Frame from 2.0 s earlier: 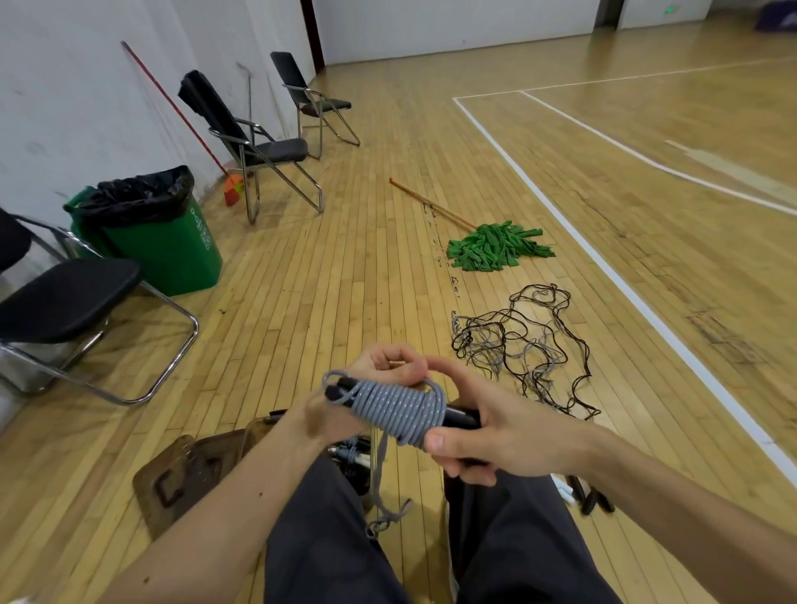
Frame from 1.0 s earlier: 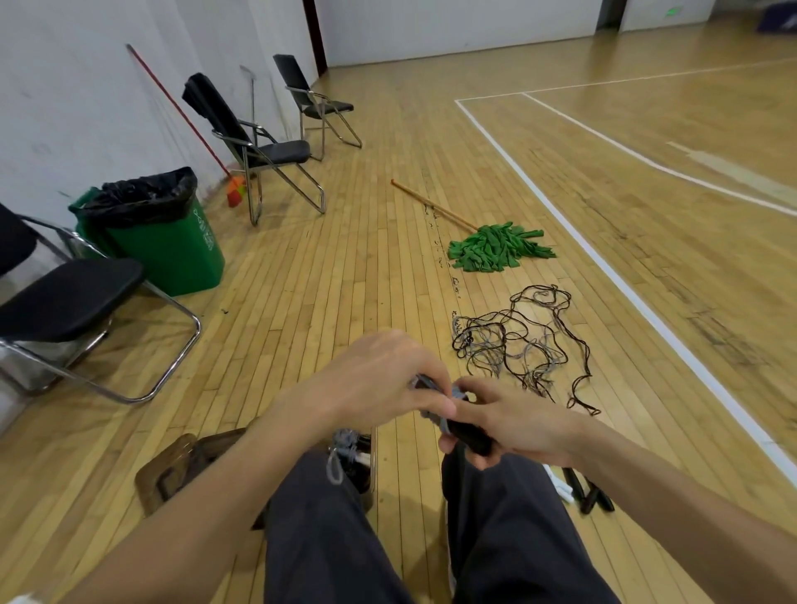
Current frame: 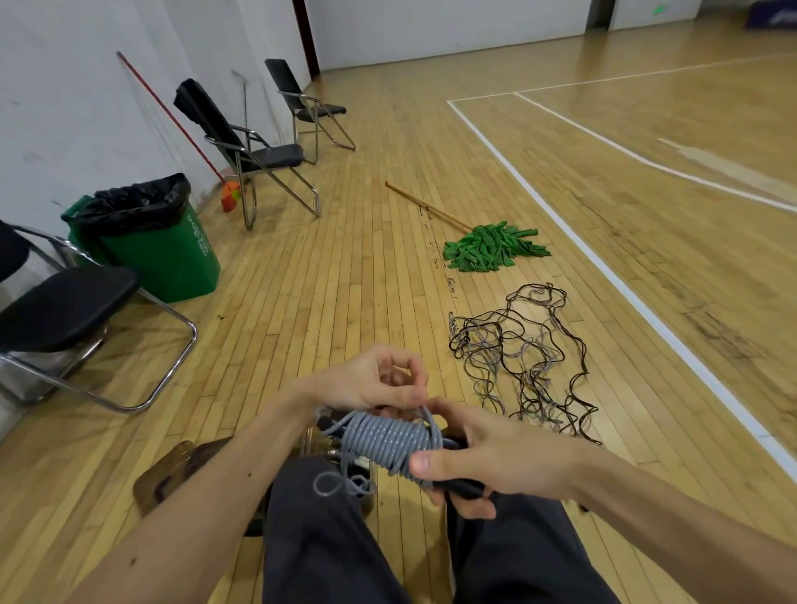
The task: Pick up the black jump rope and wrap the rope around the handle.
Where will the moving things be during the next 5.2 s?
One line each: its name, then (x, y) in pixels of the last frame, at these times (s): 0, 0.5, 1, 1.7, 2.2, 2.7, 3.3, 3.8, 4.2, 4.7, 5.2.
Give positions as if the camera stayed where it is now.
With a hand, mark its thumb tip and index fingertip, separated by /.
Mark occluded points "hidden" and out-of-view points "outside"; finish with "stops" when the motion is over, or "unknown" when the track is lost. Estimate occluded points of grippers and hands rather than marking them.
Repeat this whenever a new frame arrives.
gray-corded jump rope with black handles: (396, 446) (418, 392) (438, 369) (425, 437) (417, 428) (450, 363) (442, 371) (371, 408) (311, 400) (262, 433) (270, 443)
left hand: (440, 396)/(426, 396) (416, 383)/(435, 388) (428, 412)/(434, 441) (461, 423)/(432, 410) (461, 392)/(408, 398) (440, 374)/(442, 410) (421, 379)/(428, 371) (393, 369)/(375, 367) (317, 355)/(311, 386) (259, 420)/(260, 431) (273, 441)/(276, 443)
right hand: (407, 465)/(396, 413) (423, 455)/(412, 371) (437, 411)/(437, 380) (452, 465)/(464, 457) (425, 427)/(449, 453) (448, 347)/(437, 385) (434, 351)/(452, 387) (360, 391)/(386, 419) (284, 389)/(339, 409) (260, 424)/(278, 441) (275, 440)/(284, 429)

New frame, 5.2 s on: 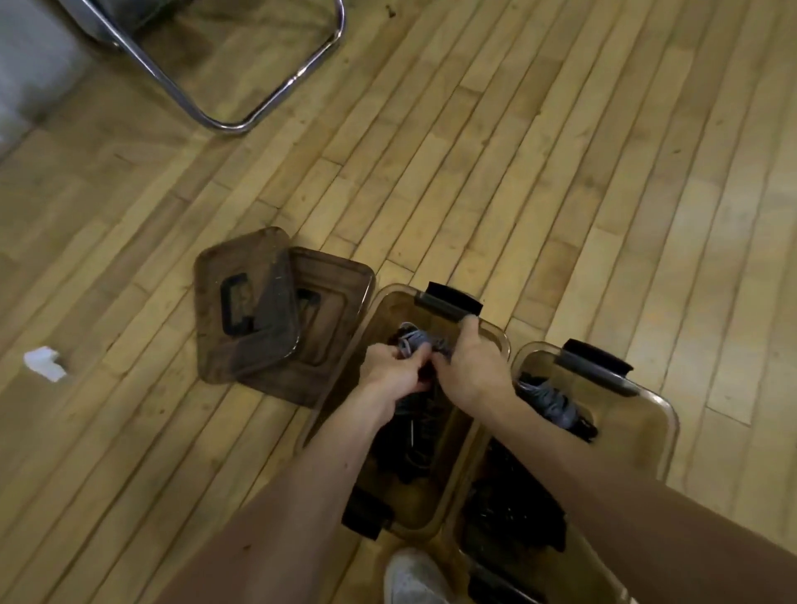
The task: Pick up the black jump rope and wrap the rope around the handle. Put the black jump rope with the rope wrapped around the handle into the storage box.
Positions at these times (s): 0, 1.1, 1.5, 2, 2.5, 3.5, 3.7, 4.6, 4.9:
gray-corded jump rope with black handles: (421, 345) (437, 363) stops
left hand: (428, 349)/(430, 353) outside outside outside unknown
right hand: (434, 350)/(456, 331) outside outside outside unknown

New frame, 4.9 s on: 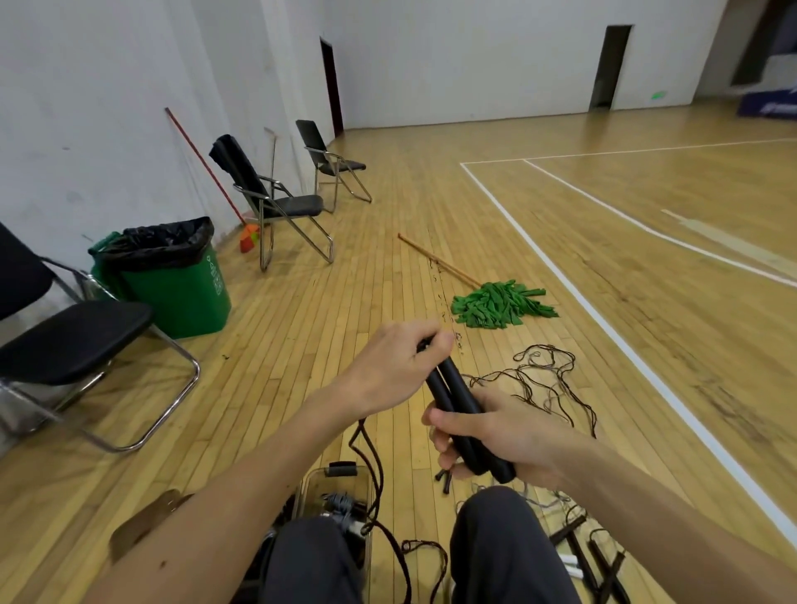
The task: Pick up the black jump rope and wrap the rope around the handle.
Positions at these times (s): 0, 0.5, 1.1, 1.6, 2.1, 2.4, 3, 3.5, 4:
all-black jump rope: (461, 405) (457, 411) (471, 411) (456, 434) (457, 441) (454, 438) (456, 387) (470, 369) (444, 431)
left hand: (454, 332)/(435, 366) (400, 326)/(434, 374) (445, 417)/(441, 420) (448, 441)/(436, 433) (460, 439)/(453, 425) (468, 428)/(457, 422) (441, 373)/(447, 405) (455, 411)/(451, 440) (440, 420)/(425, 434)
right hand: (421, 419)/(425, 427) (425, 434)/(441, 445) (450, 421)/(459, 440) (452, 458)/(467, 461) (447, 466)/(478, 466) (435, 446)/(477, 467) (442, 390)/(480, 420) (456, 367)/(487, 400) (430, 424)/(473, 457)

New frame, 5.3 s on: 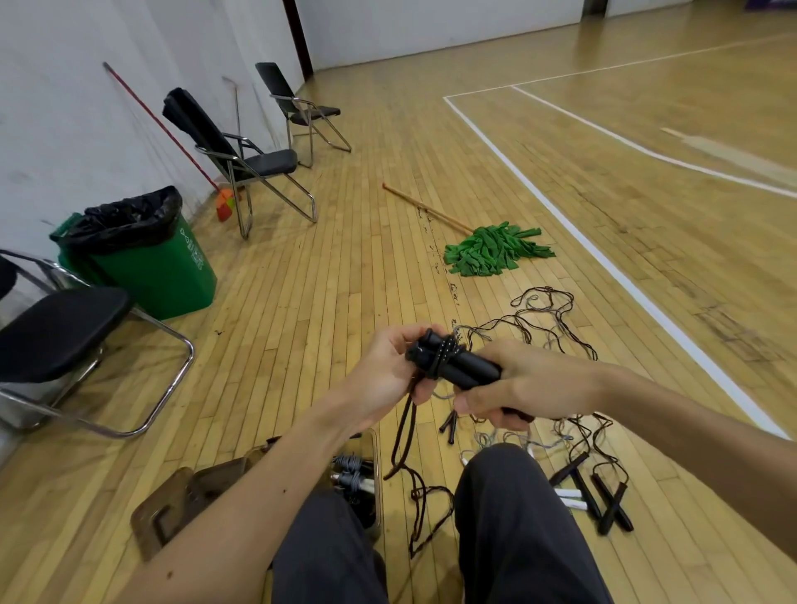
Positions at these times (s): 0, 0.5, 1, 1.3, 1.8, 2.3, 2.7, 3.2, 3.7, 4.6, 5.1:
all-black jump rope: (458, 366) (493, 330) (479, 417) (466, 431) (452, 454) (437, 409) (447, 382) (442, 354) (461, 353) (449, 450) (452, 461)
left hand: (431, 352)/(453, 349) (454, 371)/(457, 409) (458, 420)/(446, 418) (453, 411)/(449, 409) (452, 412)/(452, 416) (441, 358)/(430, 377) (418, 360)/(435, 377) (425, 356)/(437, 379) (442, 392)/(438, 415) (446, 432)/(439, 424) (479, 406)/(468, 417)
right hand: (453, 402)/(485, 411) (477, 356)/(495, 360) (473, 442)/(488, 444) (461, 459)/(482, 460) (450, 489)/(473, 490) (453, 463)/(435, 459) (424, 416)/(426, 416) (434, 388)/(429, 378) (458, 369)/(465, 364) (461, 472)/(483, 471) (465, 485)/(493, 491)

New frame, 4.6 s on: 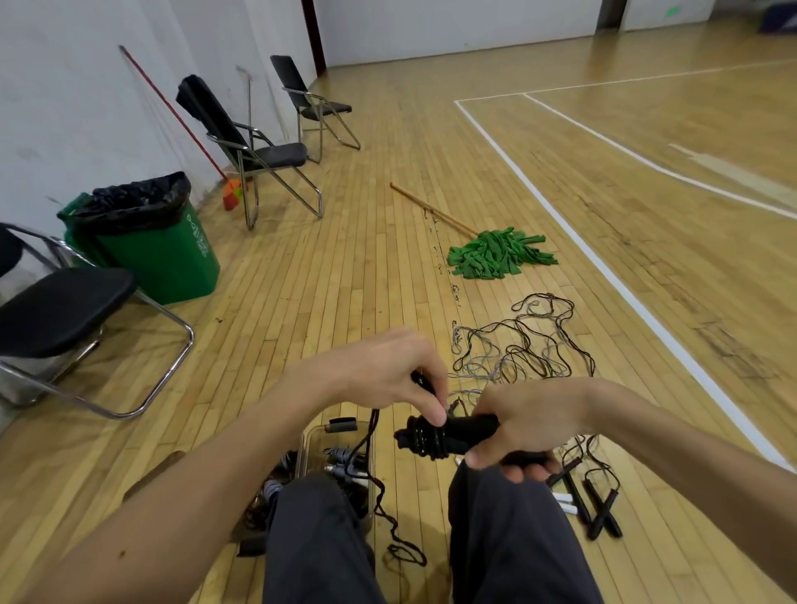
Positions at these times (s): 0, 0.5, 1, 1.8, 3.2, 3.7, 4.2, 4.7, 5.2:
all-black jump rope: (453, 436) (458, 443) (445, 350) (487, 322) (446, 451) (430, 399) (460, 358) (444, 377) (455, 425)
left hand: (451, 418)/(444, 411) (487, 391)/(475, 402) (441, 330)/(457, 344) (469, 365)/(441, 401) (461, 397)/(469, 403) (428, 394)/(440, 395) (436, 381)/(445, 412) (437, 403)/(421, 417) (431, 427)/(427, 414)
right hand: (463, 458)/(485, 459) (470, 466)/(496, 475) (446, 378)/(451, 387) (484, 346)/(497, 349) (447, 473)/(482, 478) (428, 426)/(447, 439) (460, 392)/(457, 379) (452, 403)/(460, 399) (463, 454)/(469, 446)

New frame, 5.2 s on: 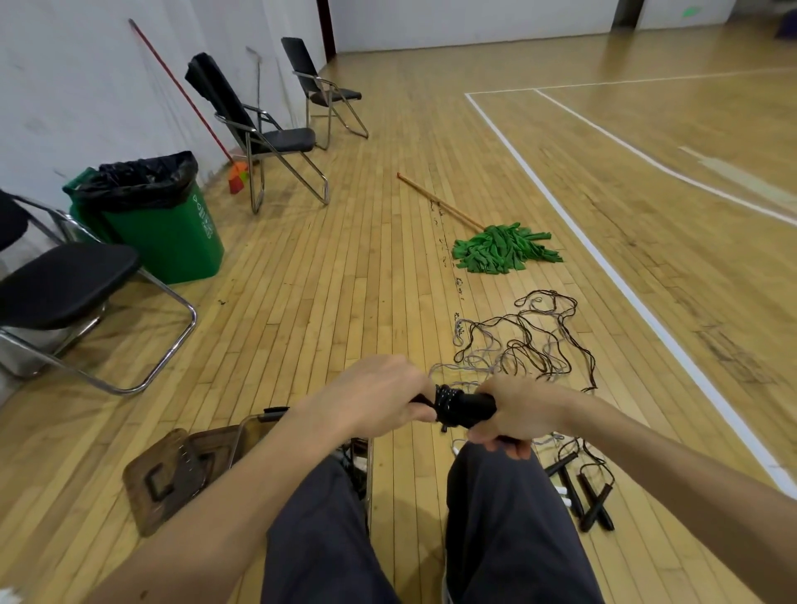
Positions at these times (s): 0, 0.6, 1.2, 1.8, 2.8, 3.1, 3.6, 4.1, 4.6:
all-black jump rope: (463, 407) (443, 457) (417, 382) (465, 337) (426, 455) (422, 467) (410, 401) (413, 360) (456, 340)
left hand: (440, 407)/(435, 395) (455, 430)/(451, 419) (428, 378)/(436, 382) (434, 379)/(428, 409) (443, 440)/(433, 424) (442, 439)/(440, 429) (416, 392)/(420, 399) (414, 365)/(429, 376) (411, 394)/(408, 422)
right hand: (470, 436)/(476, 428) (464, 482)/(477, 477) (426, 423)/(415, 411) (463, 364)/(469, 370) (440, 478)/(457, 478) (433, 493)/(461, 496) (414, 430)/(418, 433) (410, 403)/(402, 400) (451, 371)/(451, 369)

